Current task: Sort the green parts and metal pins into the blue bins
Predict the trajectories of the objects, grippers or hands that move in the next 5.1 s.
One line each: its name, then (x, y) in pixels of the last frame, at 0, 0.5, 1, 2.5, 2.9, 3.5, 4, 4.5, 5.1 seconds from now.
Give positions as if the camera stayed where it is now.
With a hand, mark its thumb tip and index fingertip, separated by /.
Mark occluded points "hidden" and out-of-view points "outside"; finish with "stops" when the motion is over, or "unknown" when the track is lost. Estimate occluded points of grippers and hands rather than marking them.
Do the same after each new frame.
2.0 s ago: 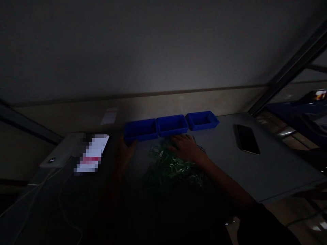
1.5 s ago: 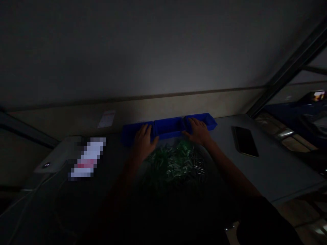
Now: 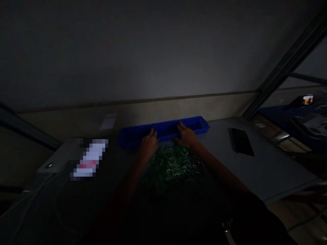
blue plastic bin: (135, 136) (135, 145) (134, 151) (131, 165) stops
blue plastic bin: (166, 131) (168, 140) (169, 146) (172, 186) stops
blue plastic bin: (194, 126) (199, 135) (200, 139) (203, 150) stops
small green plastic packet: hidden hidden hidden (165, 162) (152, 148) (163, 149) (155, 148) (161, 148) (157, 151)
left hand: (158, 139)/(158, 132) (157, 149)/(158, 139) (160, 151)/(157, 140) (161, 166)/(161, 162) (145, 150)/(144, 147) (151, 157)/(158, 154) (152, 152)/(152, 150) (158, 159)/(160, 154) (157, 155)/(155, 150)
right hand: (175, 138)/(178, 125) (176, 146)/(180, 133) (179, 147)/(180, 134) (172, 158)/(171, 149) (155, 145)/(155, 141) (167, 149)/(169, 138) (163, 157)/(159, 156) (160, 155)/(160, 157) (156, 162)/(155, 160)

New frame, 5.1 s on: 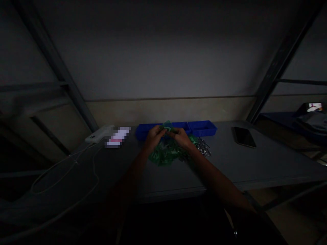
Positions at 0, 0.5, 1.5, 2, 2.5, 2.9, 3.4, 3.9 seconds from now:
small green plastic packet: (167, 127) (168, 130) (148, 125) hidden hidden hidden hidden hidden
small pale green plastic packet: hidden hidden hidden hidden hidden (163, 132) (171, 125) (168, 130)
left hand: (167, 130)/(165, 129) (169, 133)/(166, 128) (145, 126)/(146, 123) (157, 135)/(152, 140) unknown
right hand: (166, 131)/(165, 134) (167, 131)/(169, 130) (175, 129)/(172, 129) (177, 131)/(173, 130) (174, 136)/(170, 135) (169, 126)/(168, 129) (173, 126)/(176, 122) (168, 129)/(169, 128)

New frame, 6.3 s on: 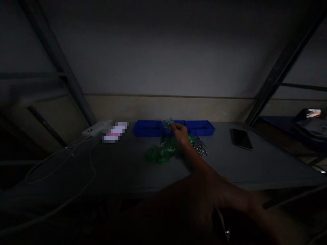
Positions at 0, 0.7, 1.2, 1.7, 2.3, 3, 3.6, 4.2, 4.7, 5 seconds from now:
small pale green plastic packet: (168, 124) (160, 132) (162, 125) (151, 121) hidden hidden hidden hidden hidden hidden
small green plastic packet: hidden hidden hidden hidden hidden hidden (163, 134) (169, 130) (169, 126) (168, 127)
left hand: (211, 200)/(220, 191) (159, 128)/(159, 128) (164, 134)/(165, 132) (150, 120)/(150, 122) (149, 127)/(146, 124) (163, 133)/(165, 134) (162, 126)/(165, 130) (163, 134)/(169, 130) (163, 133)/(165, 133) (166, 130)/(165, 133)
right hand: (172, 123)/(170, 128) (163, 131)/(162, 130) (167, 126)/(165, 126) (169, 132)/(163, 124) (184, 126)/(184, 125) (188, 133)/(189, 133) (164, 135)/(163, 135) (174, 124)/(171, 132) (174, 123)/(174, 134) (172, 126)/(174, 134)

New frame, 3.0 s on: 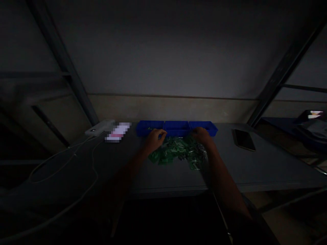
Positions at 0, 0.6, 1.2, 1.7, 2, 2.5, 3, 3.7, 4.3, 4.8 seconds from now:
small green plastic packet: hidden (167, 135) (173, 131) (172, 127) (172, 128) (170, 129) (169, 128) (170, 127) (173, 128) (165, 130)
left hand: (166, 134)/(168, 135) (165, 127)/(169, 131) (167, 135)/(173, 130) (166, 134)/(169, 133) (169, 131)/(169, 134) (170, 133)/(167, 134) (169, 130)/(166, 131) (169, 130)/(167, 129) (166, 128)/(167, 133) (165, 129)/(165, 130)
right hand: (191, 134)/(191, 134) (168, 136)/(166, 136) (177, 125)/(175, 133) (178, 124)/(178, 134) (176, 127)/(178, 135) (175, 128)/(175, 130) (177, 124)/(174, 131) (179, 122)/(166, 134) (176, 128)/(178, 125) (170, 138)/(165, 133)

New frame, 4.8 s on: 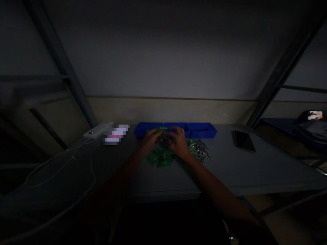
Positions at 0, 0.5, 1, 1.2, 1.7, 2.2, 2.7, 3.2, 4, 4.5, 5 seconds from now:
left hand: (164, 130)/(164, 131) (161, 138)/(171, 132) (161, 127)/(165, 133) (164, 131)/(165, 130) (162, 129)/(162, 128) (163, 132)/(165, 131) (165, 130)/(166, 133) (167, 135)/(167, 132) (162, 128)/(164, 134) (164, 132)/(167, 130) (157, 125)/(165, 140)
right hand: (169, 139)/(164, 135) (171, 130)/(172, 138) (172, 139)/(165, 130) (172, 141)/(167, 126) (176, 135)/(173, 132) (171, 131)/(173, 139) (173, 131)/(173, 136) (170, 133)/(173, 134) (170, 136)/(171, 137) (172, 131)/(172, 135) (172, 131)/(171, 134)

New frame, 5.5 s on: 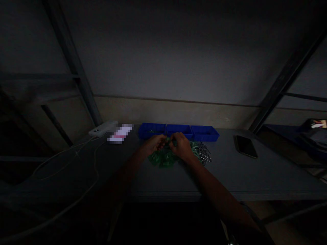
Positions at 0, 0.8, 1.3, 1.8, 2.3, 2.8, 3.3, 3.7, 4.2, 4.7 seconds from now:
small green plastic packet: (168, 142) (151, 123) hidden hidden hidden hidden hidden hidden hidden hidden
small green plastic packet: hidden (156, 157) (157, 156) (162, 145) (166, 139) (167, 139) (170, 140) (170, 137) stops
left hand: (167, 136)/(166, 141) (147, 125)/(148, 122) (157, 134)/(161, 132) (163, 133)/(165, 137) (166, 138)/(166, 138) (168, 143)/(169, 137) (169, 143)/(171, 138) (166, 137)/(168, 131) (167, 136)/(167, 129) (165, 133)/(165, 127)
right hand: (172, 142)/(170, 141) (172, 140)/(170, 139) (157, 161)/(159, 149) (166, 146)/(163, 139) (167, 142)/(168, 136) (170, 141)/(170, 136) (172, 135)/(174, 138) (174, 134)/(176, 139) stops

